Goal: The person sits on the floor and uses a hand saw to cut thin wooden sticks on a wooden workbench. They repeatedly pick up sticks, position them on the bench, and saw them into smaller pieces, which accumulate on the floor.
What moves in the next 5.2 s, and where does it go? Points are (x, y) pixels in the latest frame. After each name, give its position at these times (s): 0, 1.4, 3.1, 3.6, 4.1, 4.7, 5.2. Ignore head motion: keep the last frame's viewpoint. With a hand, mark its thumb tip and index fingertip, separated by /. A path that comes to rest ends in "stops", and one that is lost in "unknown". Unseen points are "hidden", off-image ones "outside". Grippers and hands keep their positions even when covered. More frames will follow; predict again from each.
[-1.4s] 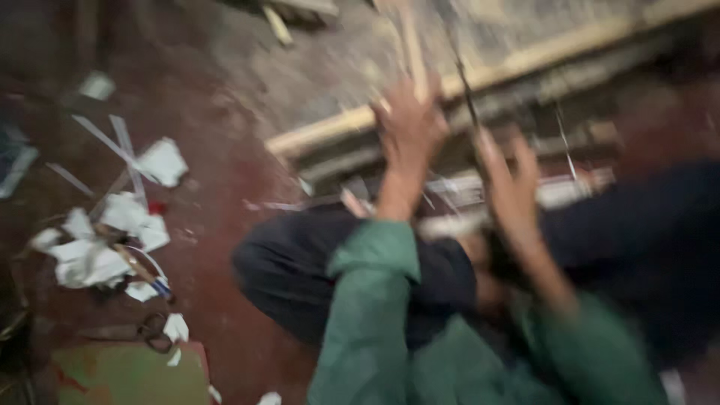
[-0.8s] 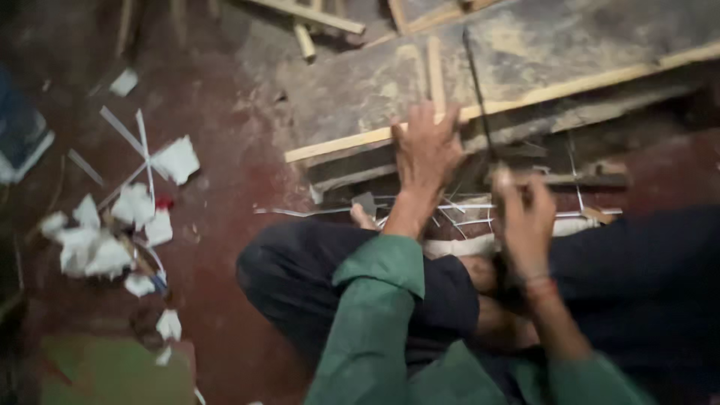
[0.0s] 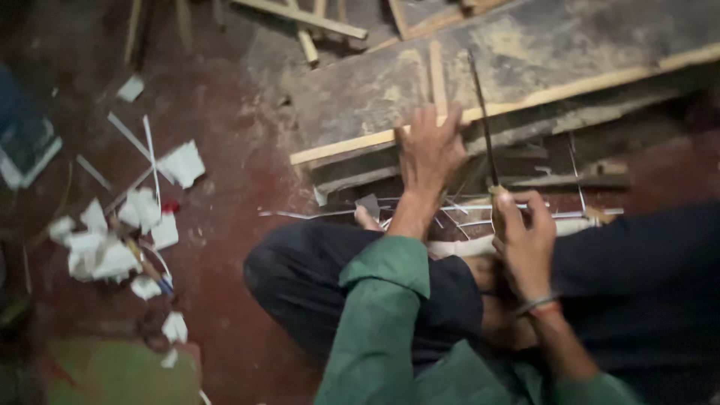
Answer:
hand saw with wrapped handle: (491, 152) (491, 138) hidden hidden (538, 55) (557, 75) (575, 93)
long pale wooden strip: (512, 105) (506, 109) hidden outside (537, 65) (511, 82) (490, 78)
medium-length pale wooden stick: (302, 16) (302, 16) (302, 16) (266, 4) outside (442, 146) (444, 135)
left hand: (450, 116)/(450, 95) (450, 126)/(451, 106) outside (314, 45)/(318, 33) outside (471, 132)/(485, 99) (478, 126)/(488, 94)
right hand: (482, 109)/(486, 115) (494, 154)/(497, 143) (623, 42)/(634, 21) (641, 16)/outside (606, 62)/(579, 32) (605, 75)/(606, 53) (535, 115)/(544, 104)

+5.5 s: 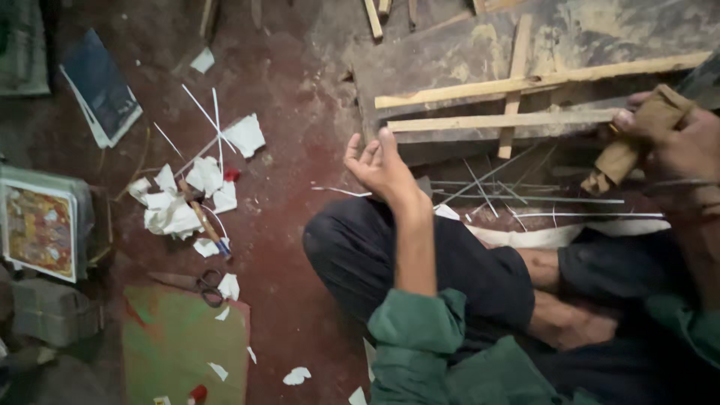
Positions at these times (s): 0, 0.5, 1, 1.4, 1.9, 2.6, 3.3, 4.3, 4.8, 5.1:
hand saw with wrapped handle: (666, 104) (668, 80) (664, 77) (691, 77) (603, 44) (601, 43) (605, 43) (594, 46) (584, 37) (593, 33)
long pale wooden strip: (574, 75) (574, 75) (574, 75) (580, 70) (586, 72) (594, 70) (598, 70) (617, 76) (623, 70) (633, 71)
medium-length pale wooden stick: (504, 120) (500, 101) (496, 98) (495, 96) (491, 92) (493, 90) (496, 89) (503, 95) (489, 92) (493, 89)
left hand: (393, 132)/(363, 132) (406, 101)/(371, 94) (405, 96)/(378, 86) (400, 94)/(379, 87) (400, 94)/(379, 86) (375, 104)/(387, 73) (377, 100)/(393, 76) (423, 103)/(408, 84) (564, 92)/(581, 65) (572, 97)/(590, 65)
right hand: (621, 124)/(633, 109) (620, 96)/(629, 84) (613, 94)/(625, 83) (623, 95)/(649, 76) (607, 86)/(616, 65) (609, 78)/(618, 62) (613, 82)/(614, 63) (623, 88)/(632, 64) (624, 88)/(623, 57) (638, 93)/(641, 54)

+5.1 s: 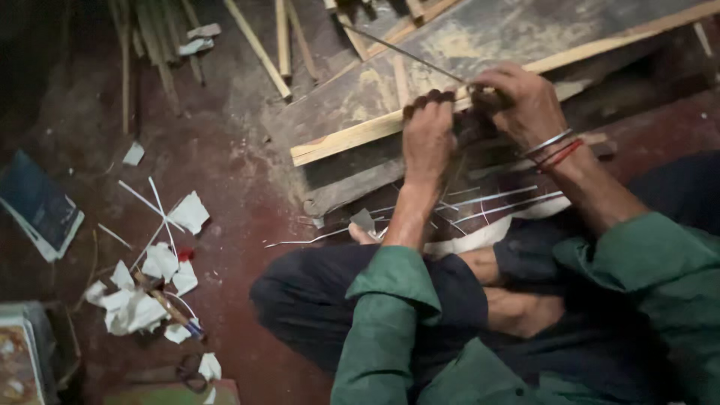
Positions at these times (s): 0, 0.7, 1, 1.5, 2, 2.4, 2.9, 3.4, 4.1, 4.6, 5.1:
hand saw with wrapped handle: (441, 70) (477, 90) (474, 90) (490, 132) (483, 102) (474, 84) (476, 95) (468, 83) (480, 123) (481, 130) (483, 124)
long pale wooden strip: (495, 83) (504, 79) (498, 81) (505, 82) (514, 83) (500, 77) (499, 77) (487, 87) (499, 90) (495, 92) (495, 82)
right hand: (494, 106)/(481, 78) (483, 122)/(490, 119) (478, 124)/(489, 124) (493, 173)/(501, 171) (490, 133)/(498, 129) (476, 123)/(487, 123) (484, 124)/(489, 115) (484, 127)/(479, 134) (488, 135)/(484, 134) (489, 143)/(488, 143) (493, 138)/(493, 134)

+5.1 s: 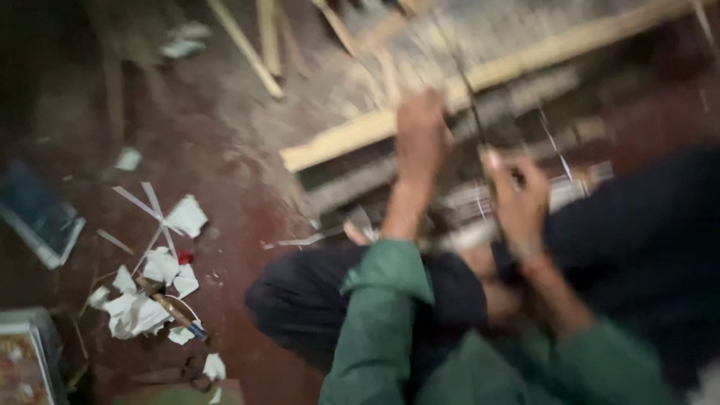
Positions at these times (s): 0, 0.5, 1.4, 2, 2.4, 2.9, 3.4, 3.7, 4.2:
hand saw with wrapped handle: (475, 118) (465, 131) (451, 81) (467, 118) (449, 97) (453, 99) (461, 103) (464, 114) (453, 125)
long pale wooden strip: (486, 74) (474, 89) (453, 80) (477, 81) (445, 91) (461, 94) (458, 71) (484, 76) (484, 86)
medium-length pale wooden stick: (371, 133) (364, 144) (356, 133) (366, 139) (356, 147) (368, 152) (367, 154) (373, 145) (370, 164)
short flat wooden slat: (396, 99) (396, 99) (396, 99) (396, 99) (396, 99) (396, 99) (396, 99) (396, 99) (398, 124)
left hand: (429, 110)/(438, 81) (421, 111)/(430, 87) (430, 138)/(438, 120) (417, 111)/(423, 82) (433, 149)/(439, 135) (430, 145)/(439, 122) (419, 120)/(424, 99) (433, 122)/(438, 93) (400, 154)/(393, 130)
right hand: (486, 132)/(486, 128) (474, 135)/(474, 129) (475, 134)/(483, 141) (470, 126)/(470, 129) (476, 148)/(483, 147) (479, 143)/(491, 149) (484, 131)/(482, 129) (488, 151)/(480, 142) (480, 163)/(472, 152)

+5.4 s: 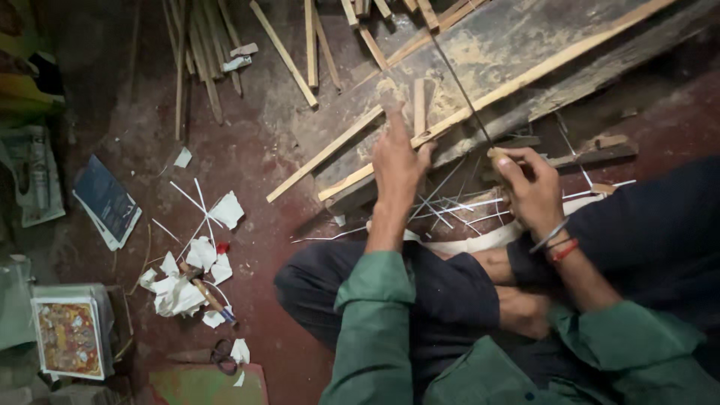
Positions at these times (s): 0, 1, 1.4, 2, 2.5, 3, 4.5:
hand saw with wrapped handle: (481, 126) (468, 136) (466, 132) (472, 124) (476, 126) (484, 115) (469, 108)
long pale wooden strip: (495, 96) (484, 101) (482, 104) (493, 110) (500, 114) (503, 108) (491, 104)
short flat wooden slat: (420, 121) (412, 128) (411, 119) (410, 117) (418, 134) (398, 122) (398, 122)
left hand: (428, 148)/(397, 107) (436, 137)/(428, 121) (436, 132)/(429, 119) (435, 115)/(416, 109) (419, 114)/(400, 105) (466, 123)/(447, 114) (449, 134)/(445, 119)
right hand: (501, 163)/(497, 157) (487, 159)/(484, 157) (487, 170)/(484, 164) (491, 153)/(487, 152) (489, 160)/(484, 158) (501, 149)/(498, 150) (485, 143)/(483, 145)

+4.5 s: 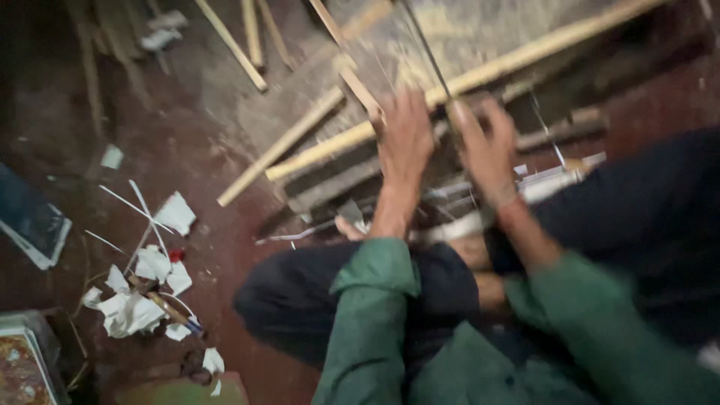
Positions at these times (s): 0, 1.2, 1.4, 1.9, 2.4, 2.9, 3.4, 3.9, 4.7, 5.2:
hand saw with wrapped handle: (444, 88) (441, 85) (440, 94) (443, 106) (463, 113) (466, 145) (463, 131) (451, 114) (446, 95) (458, 129)
long pale wooden strip: (467, 81) (454, 75) (453, 93) (465, 99) (480, 94) (478, 101) (478, 92) (461, 83) (459, 93) (475, 99)
left hand: (425, 117)/(419, 101) (430, 118)/(424, 102) (425, 134)/(420, 110) (426, 136)/(422, 115) (427, 116)/(424, 94) (425, 117)/(421, 92) (430, 118)/(426, 91) (441, 124)/(430, 103) (431, 131)/(428, 118) (424, 116)/(422, 100)
right hand: (463, 125)/(461, 127) (458, 118)/(458, 124) (469, 155)/(470, 149) (471, 155)/(469, 156) (473, 139)/(472, 144) (471, 147)/(468, 142) (475, 150)/(484, 142) (471, 156)/(468, 158) (472, 144)/(470, 141) (467, 151)/(463, 149)

